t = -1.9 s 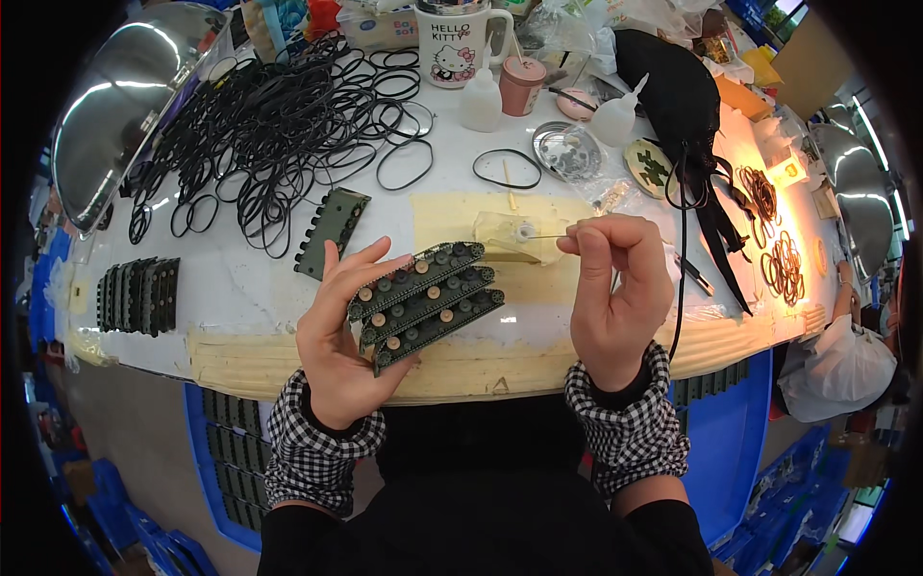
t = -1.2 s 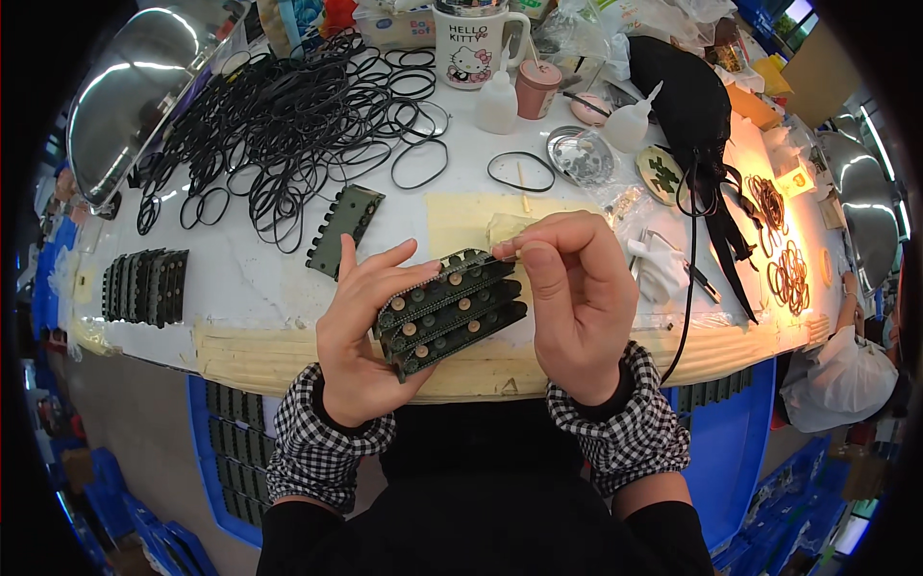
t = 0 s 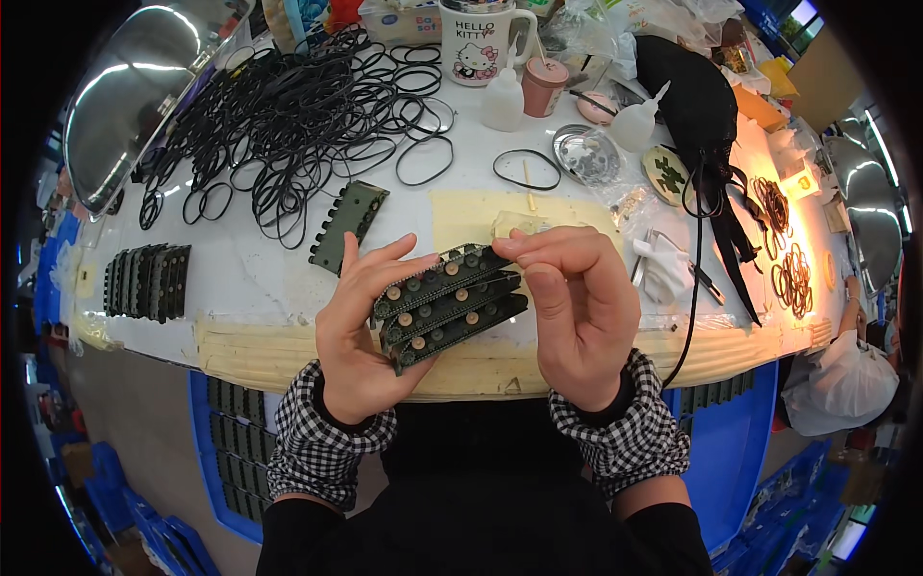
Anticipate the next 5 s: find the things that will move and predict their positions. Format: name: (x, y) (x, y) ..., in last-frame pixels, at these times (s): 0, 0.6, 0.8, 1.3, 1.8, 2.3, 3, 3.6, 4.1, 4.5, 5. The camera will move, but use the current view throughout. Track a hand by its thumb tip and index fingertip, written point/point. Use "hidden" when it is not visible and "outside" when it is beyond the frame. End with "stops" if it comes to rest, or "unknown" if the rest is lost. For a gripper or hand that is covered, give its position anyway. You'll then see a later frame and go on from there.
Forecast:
thin glue applicator needle: (477, 251) (561, 231) (572, 241) (488, 250) (567, 232) (475, 261) (562, 221) (465, 258) (512, 243) (569, 235) (558, 232)
right hand: (519, 268)/(524, 259) (587, 222)/(594, 223) (586, 240)/(596, 239) (523, 284)/(528, 276) (583, 229)/(594, 229) (505, 260)/(513, 250) (587, 216)/(592, 220) (486, 282)/(498, 277) (528, 258)/(543, 253) (575, 237)/(588, 240) (485, 293)/(498, 286)

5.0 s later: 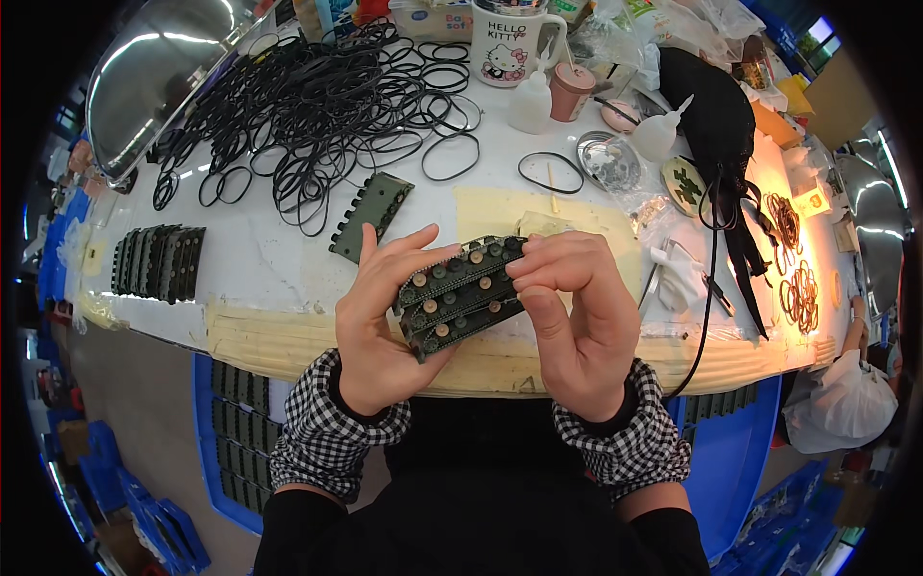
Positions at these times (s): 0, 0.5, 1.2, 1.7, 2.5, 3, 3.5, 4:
thin glue applicator needle: (585, 234) (574, 229) (478, 257) (475, 264) (472, 260) (471, 257) (584, 235) hidden
right hand: (512, 289)/(526, 283) (584, 247)/(592, 251) (497, 267)/(506, 260) (504, 257)/(511, 249) (519, 281)/(532, 276) (495, 276)/(507, 272) (608, 231)/(619, 231) (501, 295)/(515, 289)

